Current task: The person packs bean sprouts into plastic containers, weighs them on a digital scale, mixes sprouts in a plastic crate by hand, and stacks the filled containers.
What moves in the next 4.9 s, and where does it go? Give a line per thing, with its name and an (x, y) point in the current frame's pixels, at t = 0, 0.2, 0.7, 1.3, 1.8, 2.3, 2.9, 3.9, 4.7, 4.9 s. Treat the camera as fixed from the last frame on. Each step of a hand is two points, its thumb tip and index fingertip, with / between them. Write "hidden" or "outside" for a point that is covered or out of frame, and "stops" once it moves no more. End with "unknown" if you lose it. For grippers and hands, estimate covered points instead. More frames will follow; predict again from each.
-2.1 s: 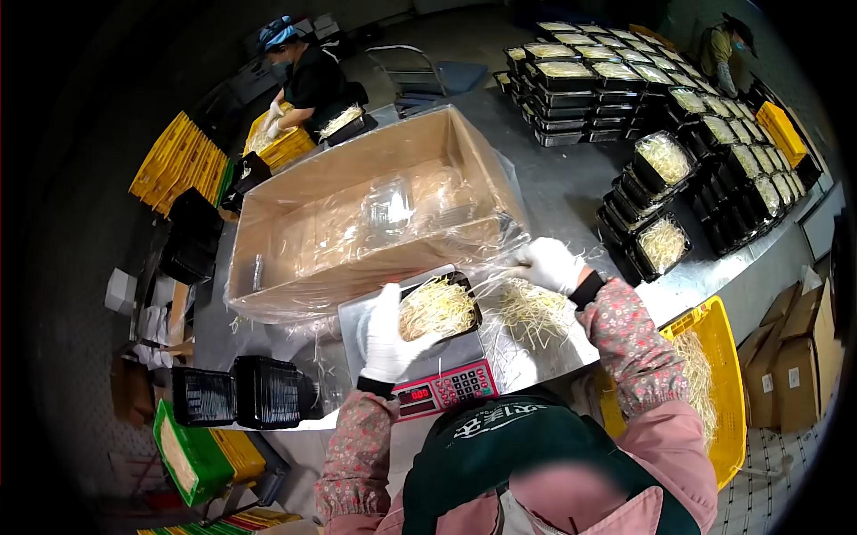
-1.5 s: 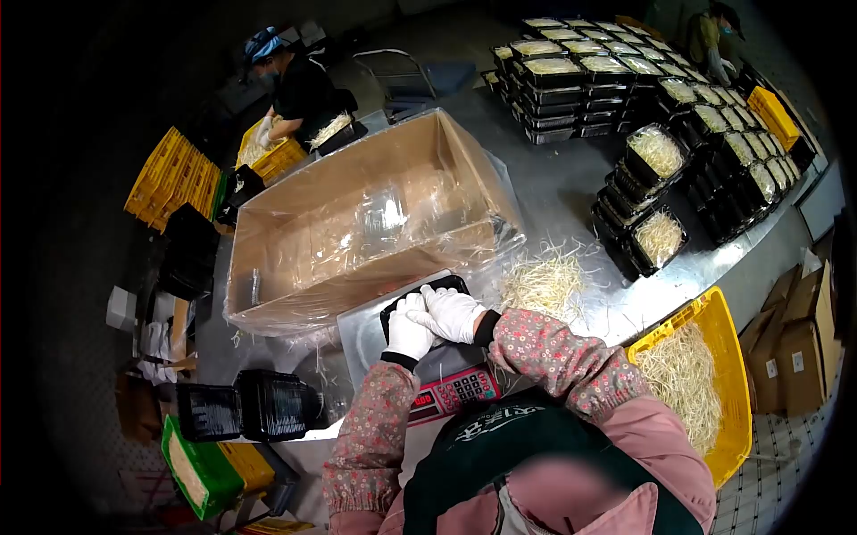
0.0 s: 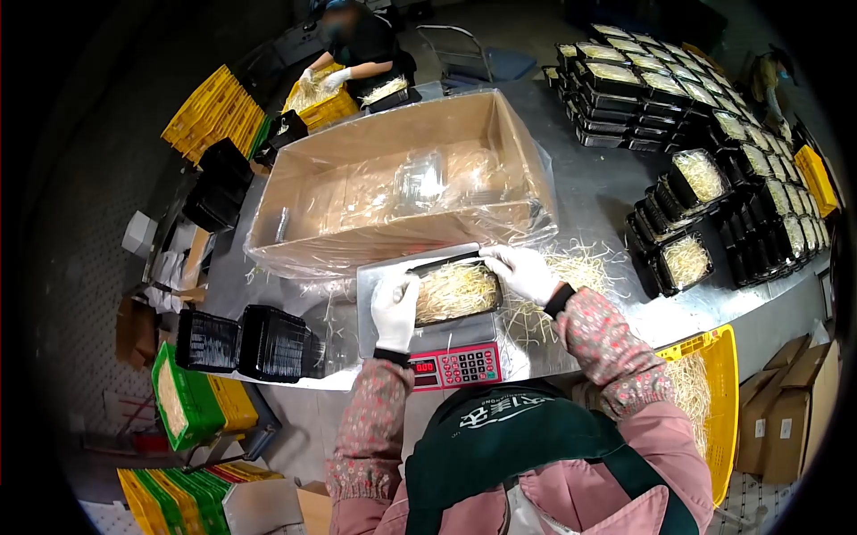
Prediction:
black plastic tray: (455, 292) (452, 290) (451, 294) (442, 285) (441, 289) (616, 286) (698, 250) stops
clear plastic lid: (453, 285) (451, 286) (451, 291) (442, 283) (441, 287) (618, 284) (701, 247) stops
black plastic tray: hidden hidden hidden hidden hidden hidden hidden (230, 297) (570, 268) (567, 273)
left hand: (414, 286)/(404, 268) (405, 272)/(398, 262) (402, 287)/(404, 285) (410, 317)/(413, 328) (434, 309)/(452, 320) (405, 274)/(384, 258) (485, 293)/(482, 269) (240, 303)/(243, 314) (630, 352)/(653, 327) (661, 417)/(679, 397)
right hand: (489, 262)/(485, 255) (475, 255)/(480, 251) (487, 254)/(493, 263) (483, 281)/(501, 286) (419, 275)/(426, 256) (645, 287)/(638, 283) (715, 260)/(707, 264) (525, 310)/(524, 298) (661, 487)/(674, 484) (685, 479)/(700, 484)

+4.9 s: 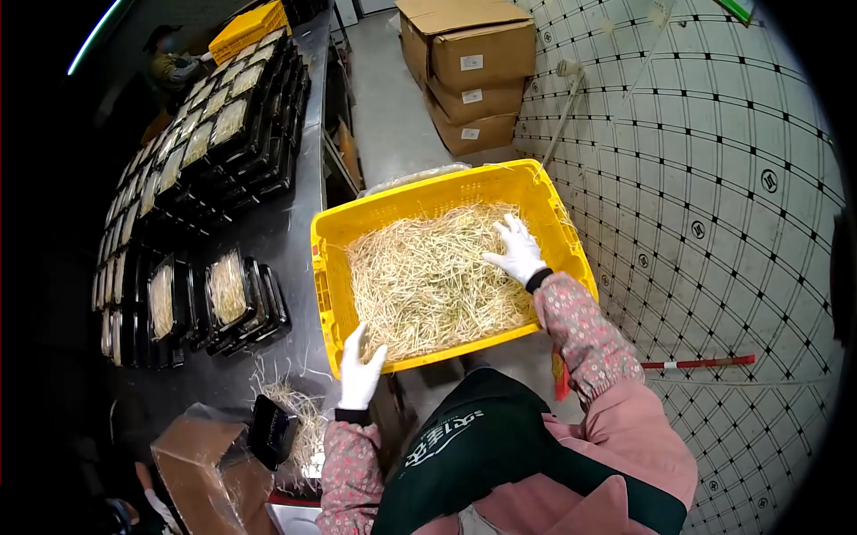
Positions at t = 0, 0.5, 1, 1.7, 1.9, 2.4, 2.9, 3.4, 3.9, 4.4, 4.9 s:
left hand: (383, 349)/(362, 325) (397, 321)/(384, 311) (385, 303)/(384, 300) (377, 290)/(373, 285) (386, 309)/(366, 305) (383, 306)/(372, 292) (384, 306)/(380, 296) (360, 323)/(373, 325) (362, 328)/(376, 328) (375, 320)/(398, 307) (377, 268)/(348, 269)
right hand: (487, 257)/(497, 225) (484, 281)/(471, 266) (486, 254)/(487, 231) (388, 326)/(377, 300) (475, 317)/(450, 271) (485, 258)/(481, 242) (399, 303)/(394, 282) (369, 299)/(367, 283) (363, 293)/(363, 282) (379, 307)/(381, 294) (413, 232)/(421, 209)

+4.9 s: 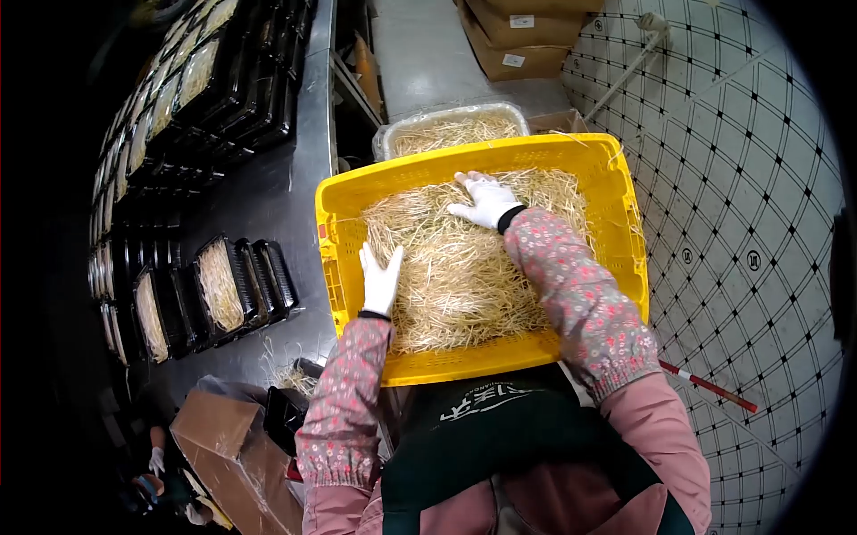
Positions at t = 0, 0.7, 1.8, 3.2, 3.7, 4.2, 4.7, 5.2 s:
handful of bean sprouts: hidden (471, 305) (483, 272) (470, 264) (458, 288) (470, 253) stops
left hand: (401, 251)/(364, 243) (449, 324)/(441, 281) (456, 341)/(472, 294) (439, 300)/(407, 266) (435, 293)/(435, 283) (250, 430)/(235, 442) (279, 442)/(287, 442) (288, 440)/(289, 437)
right hand: (450, 210)/(461, 175) (503, 305)/(475, 264) (510, 288)/(520, 217) (495, 220)/(514, 180) (463, 304)/(462, 243) (481, 279)/(482, 212) (482, 281)/(476, 219) (487, 283)/(474, 216)

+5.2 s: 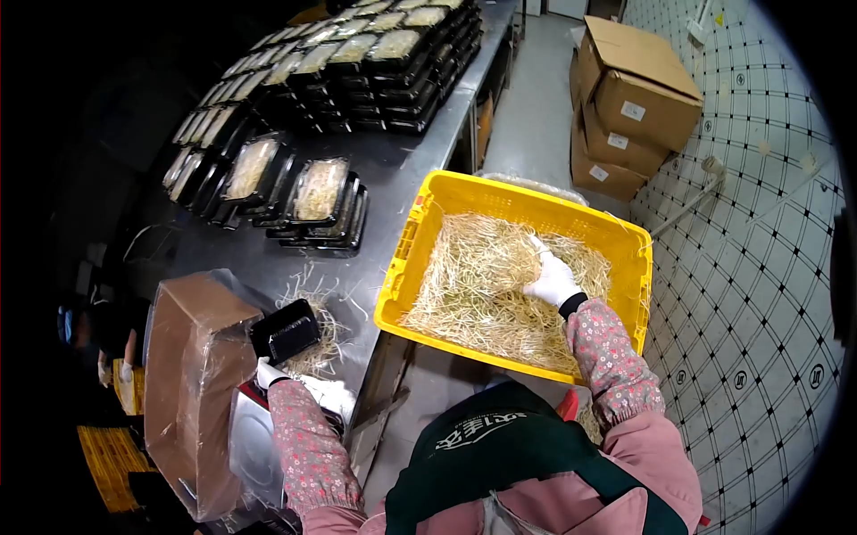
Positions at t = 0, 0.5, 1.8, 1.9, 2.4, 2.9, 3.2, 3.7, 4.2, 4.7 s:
black plastic tray: (285, 332) (208, 406) (236, 435) (235, 436) (222, 445) (222, 445) (230, 440) stops
handful of bean sprouts: (520, 263) (258, 372) (232, 433) (231, 434) (216, 450) (216, 450) (219, 444) (202, 459) stops
left hand: (266, 356)/(268, 355) (222, 401)/(193, 391) (241, 440)/(223, 432) (239, 442)/(221, 433) (209, 476)/(199, 467) (228, 441)/(210, 435) (233, 447)/(219, 437) (233, 459)/(208, 449) (213, 463)/(205, 451) (228, 454)/(209, 449)
right hand: (522, 289)/(534, 238) (287, 358)/(272, 341) (246, 408)/(241, 401) (237, 405)/(239, 401) (230, 351)/(233, 349) (240, 433)/(200, 407) (243, 409)/(245, 404) (251, 359)/(254, 354) (189, 423)/(192, 420) (229, 445)/(208, 429)

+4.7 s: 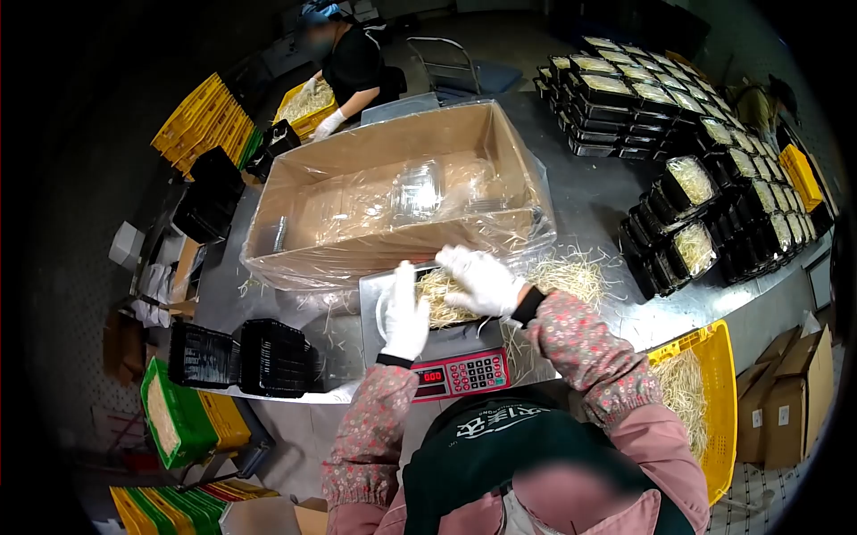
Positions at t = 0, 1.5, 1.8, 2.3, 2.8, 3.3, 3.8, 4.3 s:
clear plastic lid: hidden hidden hidden hidden hidden (468, 197) (431, 211) (449, 287)
handful of bean sprouts: (443, 297) (443, 297) (448, 300) (457, 297) (463, 297) (467, 289) (452, 294) (452, 294)
left hand: (423, 296)/(410, 268) (453, 315)/(416, 261) (411, 354)/(386, 322) (345, 334)/(331, 316) (466, 296)/(460, 274) (473, 295)/(462, 270) (320, 248)/(378, 233) (400, 314)/(390, 287)
right hand: (449, 297)/(444, 258) (489, 259)/(487, 255) (469, 295)/(463, 276) (542, 262)/(543, 241) (454, 291)/(456, 263) (484, 200)/(489, 196) (491, 211)/(482, 200) (490, 272)/(482, 246)

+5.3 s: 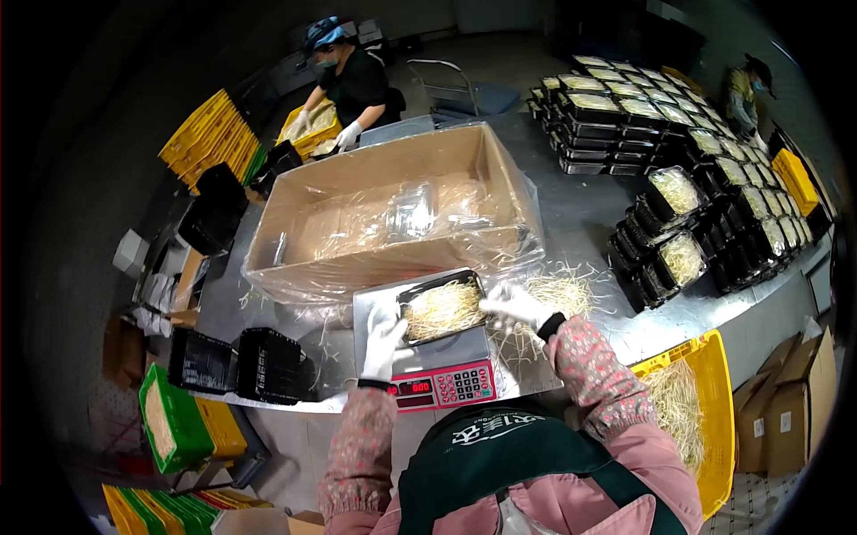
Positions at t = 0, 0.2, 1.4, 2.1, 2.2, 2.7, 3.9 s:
black plastic tray: (442, 308) (446, 306) (692, 248) stops
clear plastic lid: (442, 305) (446, 304) (695, 245) stops
black plastic tray: hidden hidden hidden (274, 365) (238, 345) (561, 290) (582, 306)
handful of bean sprouts: (442, 309) (446, 307) (694, 246) stops
left hand: (405, 325)/(402, 323) (412, 337)/(413, 330) (371, 308)/(359, 296) (257, 373)/(253, 369) (252, 361)/(247, 363) (548, 312)/(555, 307) (670, 477)/(658, 471)
right hand: (482, 309)/(489, 305) (489, 314)/(496, 312) (718, 272)/(706, 280) (616, 322)/(613, 319) (616, 341)/(614, 338) (611, 471)/(610, 463) (701, 466)/(695, 470)

